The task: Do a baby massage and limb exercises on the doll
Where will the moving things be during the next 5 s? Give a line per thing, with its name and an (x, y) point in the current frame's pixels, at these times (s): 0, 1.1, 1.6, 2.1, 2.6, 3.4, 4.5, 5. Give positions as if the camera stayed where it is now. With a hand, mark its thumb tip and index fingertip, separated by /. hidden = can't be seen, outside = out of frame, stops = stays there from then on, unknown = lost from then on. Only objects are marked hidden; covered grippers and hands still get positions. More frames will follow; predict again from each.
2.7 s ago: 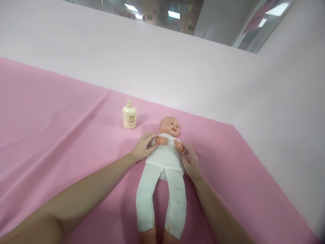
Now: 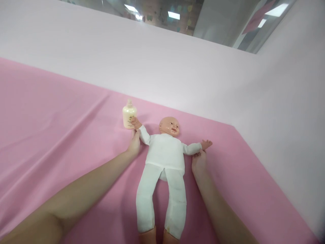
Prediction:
left hand: (139, 128)/(140, 128) (156, 140)/(155, 134) (141, 128)/(141, 129) (145, 131)/(145, 128) (157, 142)/(157, 136) (140, 128)/(141, 129) (158, 143)/(158, 136) (149, 134)/(149, 130)
right hand: (199, 147)/(201, 141) (183, 149)/(184, 141) (196, 147)/(197, 140) (194, 147)/(196, 140) (182, 149)/(182, 141) (198, 147)/(201, 140) (182, 149)/(183, 141) (192, 147)/(192, 141)

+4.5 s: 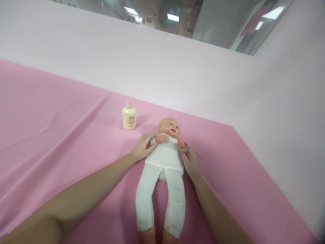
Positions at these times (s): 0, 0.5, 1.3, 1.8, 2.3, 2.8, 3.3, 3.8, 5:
left hand: (157, 143)/(158, 137) (149, 134)/(148, 131) (150, 136)/(149, 131) (155, 142)/(155, 136) (149, 134)/(148, 131) (143, 131)/(144, 130) (155, 141)/(155, 135) (150, 135)/(149, 131) (154, 140)/(154, 134)
right hand: (181, 150)/(182, 142) (191, 147)/(191, 142) (190, 148)/(190, 142) (183, 151)/(183, 142) unknown

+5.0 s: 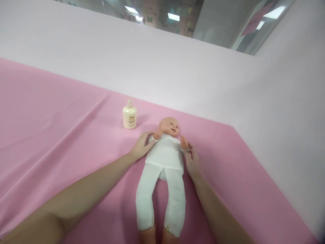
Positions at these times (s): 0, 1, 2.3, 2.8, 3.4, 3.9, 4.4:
left hand: (155, 139)/(154, 133) (147, 133)/(147, 128) (152, 136)/(152, 131) (135, 128)/(139, 127) (159, 144)/(160, 137) (152, 137)/(152, 131) (146, 132)/(146, 130)
right hand: (184, 148)/(185, 141) (197, 147)/(200, 140) (187, 148)/(189, 140) (199, 148)/(205, 141) (181, 152)/(180, 143) (186, 147)/(188, 141) (197, 148)/(202, 140)

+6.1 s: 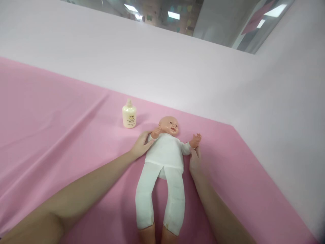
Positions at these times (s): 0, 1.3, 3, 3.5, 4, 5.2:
left hand: (155, 138)/(154, 132) (149, 133)/(149, 129) (150, 134)/(150, 129) (137, 127)/(135, 123) (160, 149)/(164, 141) (136, 127)/(138, 124)

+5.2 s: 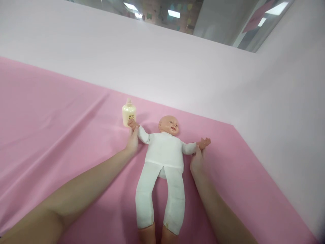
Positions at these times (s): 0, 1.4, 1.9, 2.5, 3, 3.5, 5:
left hand: (136, 127)/(138, 123) (137, 126)/(141, 126) (145, 130)/(147, 129) (158, 141)/(158, 138) (155, 138)/(154, 135) (138, 126)/(142, 126) (130, 125)/(135, 125)
right hand: (197, 145)/(203, 138) (200, 147)/(207, 141) (192, 146)/(200, 137) (181, 148)/(184, 140) (186, 146)/(188, 139) (194, 145)/(203, 137) (203, 148)/(215, 147)

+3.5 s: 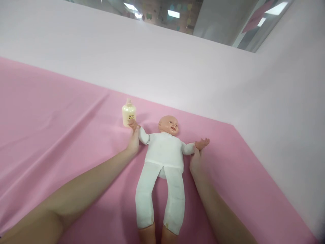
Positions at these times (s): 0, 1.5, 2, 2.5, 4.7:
left hand: (138, 126)/(141, 126) (130, 125)/(134, 125) (153, 140)/(153, 138) (155, 137)/(157, 131) (155, 125)/(154, 120)
right hand: (194, 145)/(203, 137) (203, 148)/(214, 147) (189, 147)/(195, 137) (183, 146)/(191, 135) (184, 130)/(184, 127)

